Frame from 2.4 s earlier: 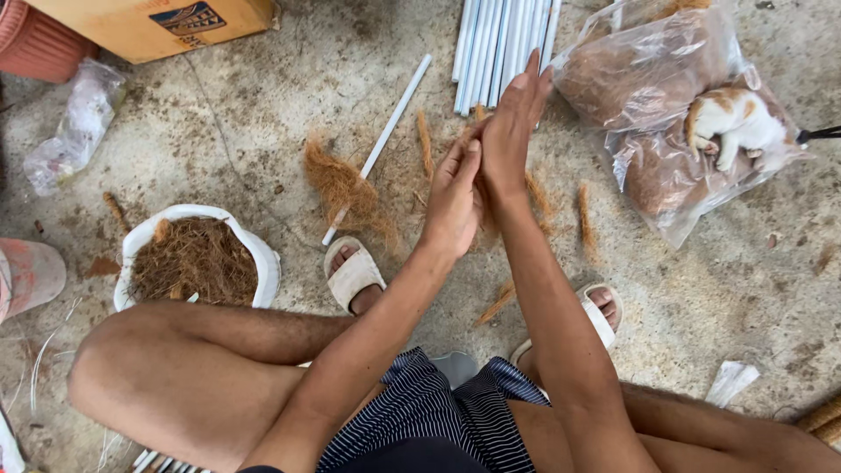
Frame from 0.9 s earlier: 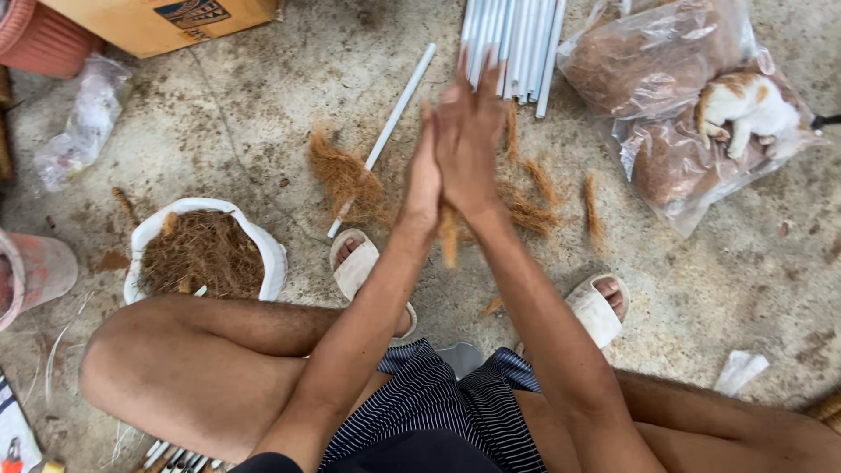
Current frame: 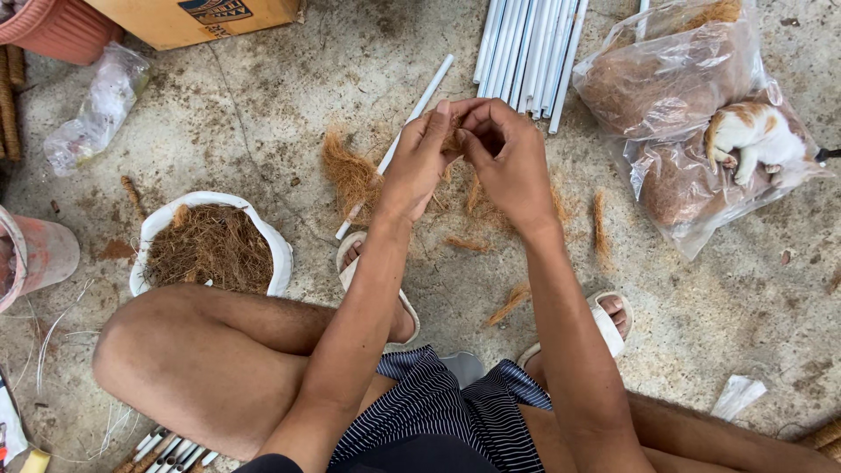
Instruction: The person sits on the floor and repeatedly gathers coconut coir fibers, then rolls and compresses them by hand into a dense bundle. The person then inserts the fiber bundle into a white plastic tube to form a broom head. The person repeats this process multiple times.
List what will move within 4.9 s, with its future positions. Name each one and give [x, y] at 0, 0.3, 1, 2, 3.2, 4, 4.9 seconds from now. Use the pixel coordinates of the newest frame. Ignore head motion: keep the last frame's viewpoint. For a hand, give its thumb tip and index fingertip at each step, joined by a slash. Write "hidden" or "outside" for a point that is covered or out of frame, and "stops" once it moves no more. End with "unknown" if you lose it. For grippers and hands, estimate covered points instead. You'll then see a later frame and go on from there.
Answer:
rolled coir fiber bundle: [453, 142] [434, 139] [458, 133] hidden [433, 257] hidden hidden
left hand: [438, 108]/[473, 105] [414, 101]/[458, 91] [417, 106]/[465, 81] [455, 133]/[487, 98] [411, 130]/[390, 70] [399, 110]/[450, 72] [454, 140]/[475, 109]
right hand: [462, 135]/[462, 128] [441, 140]/[442, 130] [453, 132]/[445, 133] [517, 106]/[513, 64] [447, 142]/[432, 101] [433, 189]/[430, 110] [469, 149]/[461, 90]

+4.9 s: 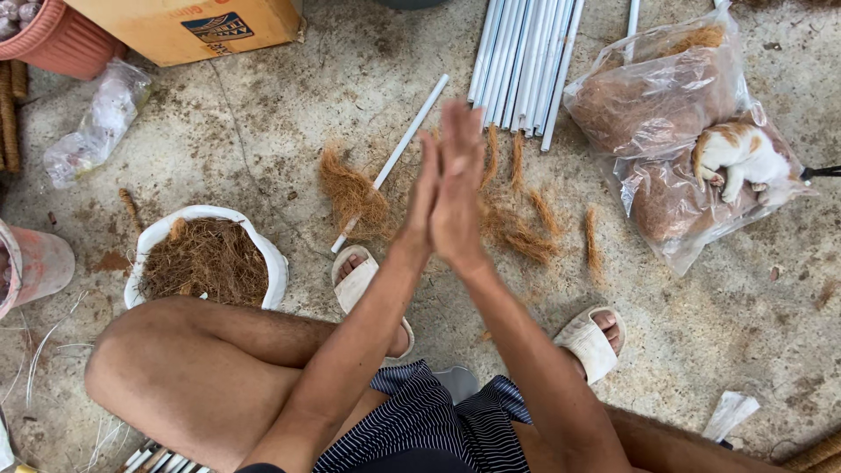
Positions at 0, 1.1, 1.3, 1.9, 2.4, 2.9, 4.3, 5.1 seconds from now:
rolled coir fiber bundle: hidden [504, 183] [499, 160] [478, 169] hidden hidden hidden [490, 162]
left hand: [452, 155]/[473, 125] [505, 181]/[510, 162] [496, 168]/[505, 158] [471, 144]/[477, 134] [453, 144]/[462, 121] [436, 142]/[467, 133] [462, 149]/[497, 144] [485, 155]/[496, 145]
right hand: [466, 164]/[460, 107] [550, 114]/[537, 96] [535, 107]/[515, 86] [485, 142]/[482, 137] [457, 151]/[454, 142] [453, 155]/[453, 147] [514, 141]/[518, 90] [546, 121]/[507, 120]

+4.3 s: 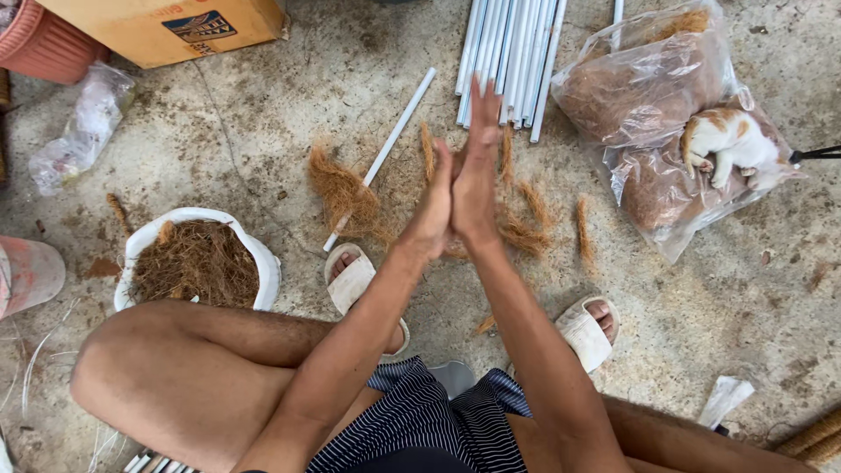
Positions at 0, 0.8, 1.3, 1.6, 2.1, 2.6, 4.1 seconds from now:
rolled coir fiber bundle: hidden [472, 157] [456, 164] [460, 158] [469, 146] [477, 134] [486, 143]
left hand: [441, 144]/[479, 138] [466, 149]/[478, 139] [398, 121]/[399, 92] [438, 137]/[482, 125] [419, 144]/[465, 133] [460, 150]/[486, 140] [446, 154]/[490, 149]
right hand: [493, 135]/[495, 83] [525, 112]/[488, 113] [484, 161]/[476, 147] [466, 132]/[463, 97] [471, 118]/[480, 69] [528, 116]/[518, 81] [541, 120]/[537, 83]

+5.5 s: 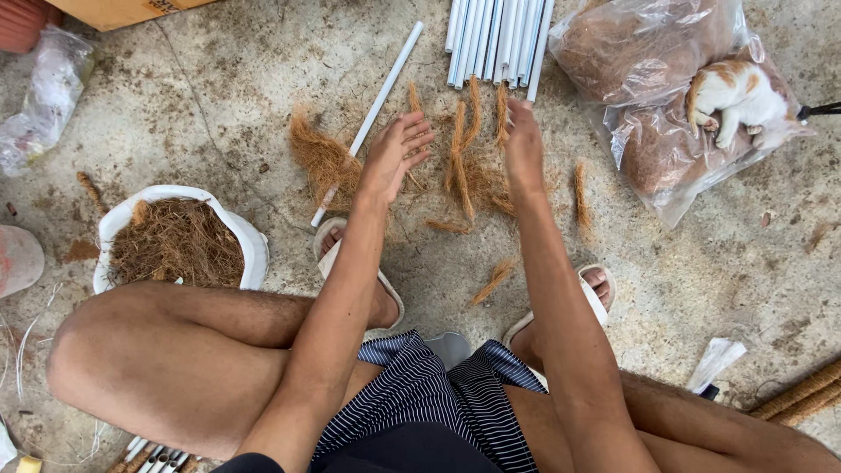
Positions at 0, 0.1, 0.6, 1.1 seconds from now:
left hand: [405, 113]/[422, 111] [405, 104]/[434, 97] [304, 55]/[305, 25] [441, 97]/[450, 74]
right hand: [521, 105]/[507, 100] [472, 110]/[445, 114] [301, 246]/[325, 265] [461, 243]/[469, 213]

